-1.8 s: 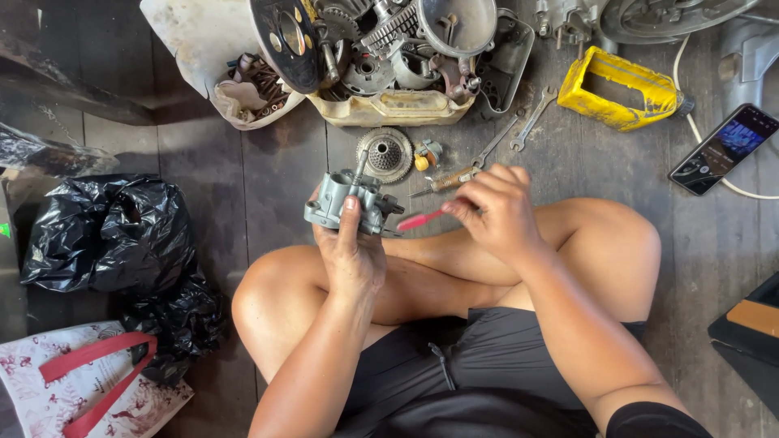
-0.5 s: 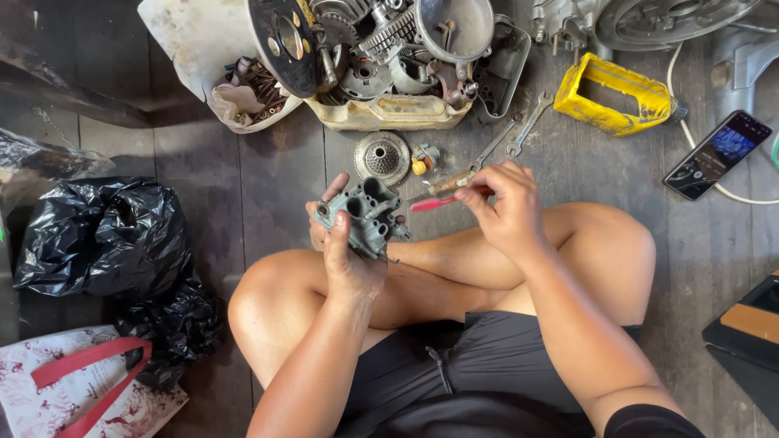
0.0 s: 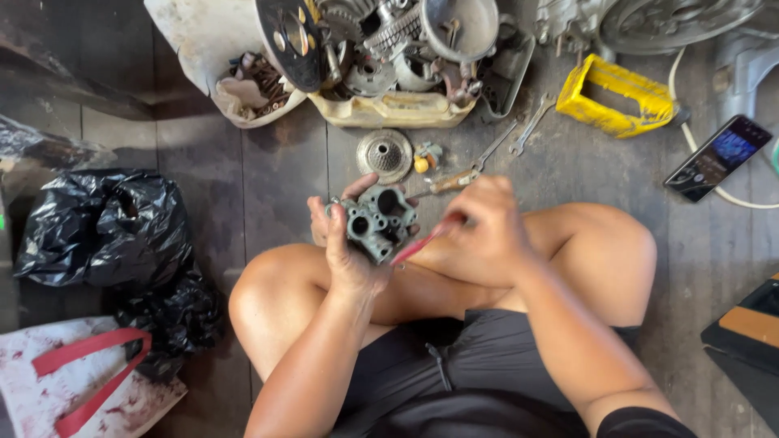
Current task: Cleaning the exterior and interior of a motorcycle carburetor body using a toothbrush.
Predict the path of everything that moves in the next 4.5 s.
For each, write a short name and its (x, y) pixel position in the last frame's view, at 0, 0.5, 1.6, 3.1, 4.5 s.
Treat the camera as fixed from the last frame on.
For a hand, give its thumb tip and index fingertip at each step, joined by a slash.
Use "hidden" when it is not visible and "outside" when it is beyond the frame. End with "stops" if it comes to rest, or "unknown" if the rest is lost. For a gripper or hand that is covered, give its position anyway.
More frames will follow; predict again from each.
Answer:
grey metal carburetor body: (377, 221) (367, 220) (380, 229) (362, 217) (367, 223)
red toothbrush: (436, 234) (444, 227) (448, 245) (422, 237) (422, 237)
screwdriver with worn beige handle: (450, 184) (450, 184) (450, 184) (442, 182) (458, 262)
left hand: (335, 211)/(332, 209) (312, 206)/(352, 176) (331, 209)/(386, 178) (310, 206)/(357, 167) (346, 227)/(340, 187)
right hand: (426, 224)/(450, 222) (443, 219)/(465, 209) (463, 230)/(466, 218) (453, 194)/(452, 178) (455, 287)/(499, 257)

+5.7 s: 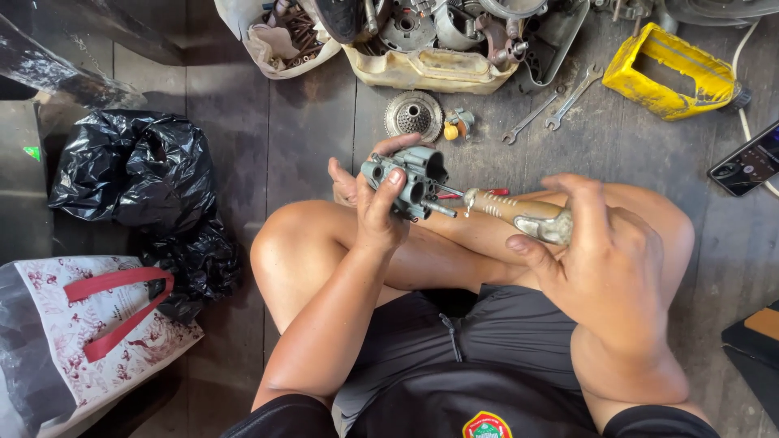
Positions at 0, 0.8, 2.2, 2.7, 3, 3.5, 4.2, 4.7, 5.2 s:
grey metal carburetor body: (409, 180) (403, 171) (394, 169) (377, 169) (394, 167) (405, 164) (404, 165) (402, 175) (403, 174)
red toothbrush: (481, 192) (481, 192) (481, 192) (481, 192) (481, 192) (481, 192) (481, 192) (481, 192) (460, 195)
screwdriver with worn beige handle: (505, 209) (510, 198) (596, 173) (471, 165) (462, 183) hidden hidden hidden (472, 165)
left hand: (399, 175)/(414, 136) (395, 168)/(403, 132) (375, 167)/(393, 127) (339, 150)/(373, 124) (344, 155)/(365, 138) (370, 149)/(405, 117) (370, 150)/(406, 120) (355, 156)/(415, 119) (353, 158)/(412, 121)
right hand: (513, 230)/(553, 185) (519, 212)/(539, 185) (570, 196)/(581, 158) (488, 179)/(491, 155) (481, 181)/(478, 163) (479, 174)/(474, 164) (476, 152)/(480, 149) (480, 167)/(481, 152) (468, 198)/(471, 180)

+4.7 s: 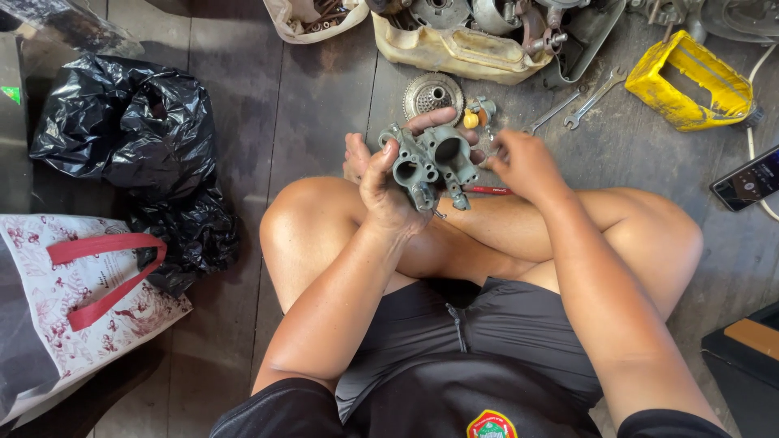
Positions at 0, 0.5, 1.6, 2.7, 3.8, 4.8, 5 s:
grey metal carburetor body: (432, 165) (433, 165) (427, 163) (438, 193) (445, 185) (451, 174) (451, 176)
red toothbrush: (486, 190) (476, 192) (555, 165) (615, 160) (652, 202) (581, 227) (593, 233)
left hand: (387, 140)/(450, 108) (384, 142)/(446, 109) (390, 148)/(442, 110) (396, 173)/(475, 160) (406, 156)/(476, 144) (426, 154)/(471, 122) (427, 152)/(470, 121)
right hand: (495, 165)/(498, 150) (476, 195)/(480, 177) (553, 179)/(552, 164) (593, 165)/(603, 160) (602, 211)/(615, 197) (539, 241)/(542, 231) (540, 242)/(542, 228)

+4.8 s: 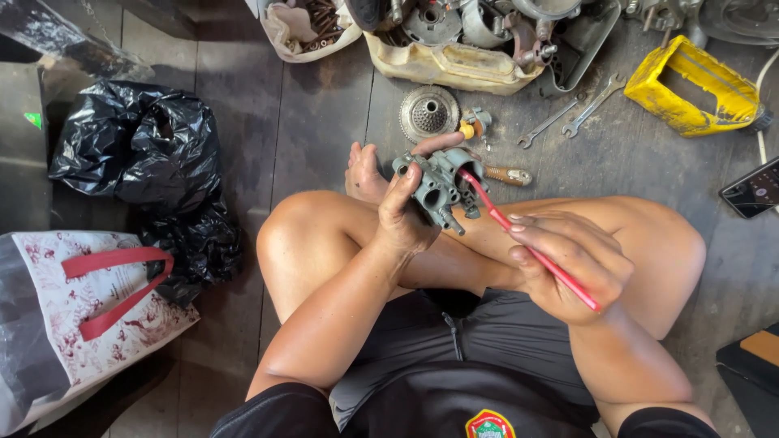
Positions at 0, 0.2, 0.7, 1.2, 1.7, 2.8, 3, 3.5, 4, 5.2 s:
grey metal carburetor body: (439, 185) (440, 186) (441, 195) (456, 196) (454, 190) (414, 151) (420, 147) (422, 151) (425, 161) (425, 165)
red toothbrush: (526, 238) (532, 243) (558, 215) (555, 182) (541, 162) outside outside (631, 153) (510, 192) (551, 197)
left hand: (412, 167)/(458, 133) (413, 164)/(457, 132) (452, 212)/(455, 145) (479, 227)/(468, 151) (476, 209)/(463, 144) (369, 128)/(405, 111) (372, 124)/(409, 109) (378, 128)/(413, 114) (386, 133)/(412, 112) (373, 139)/(414, 111)
right hand: (521, 249)/(524, 239) (521, 250)/(524, 236) (559, 216)/(549, 211) (581, 171)/(571, 174) (570, 146)/(562, 151) outside outside (644, 147)/(634, 139) (499, 191)/(494, 187) (541, 200)/(529, 192)

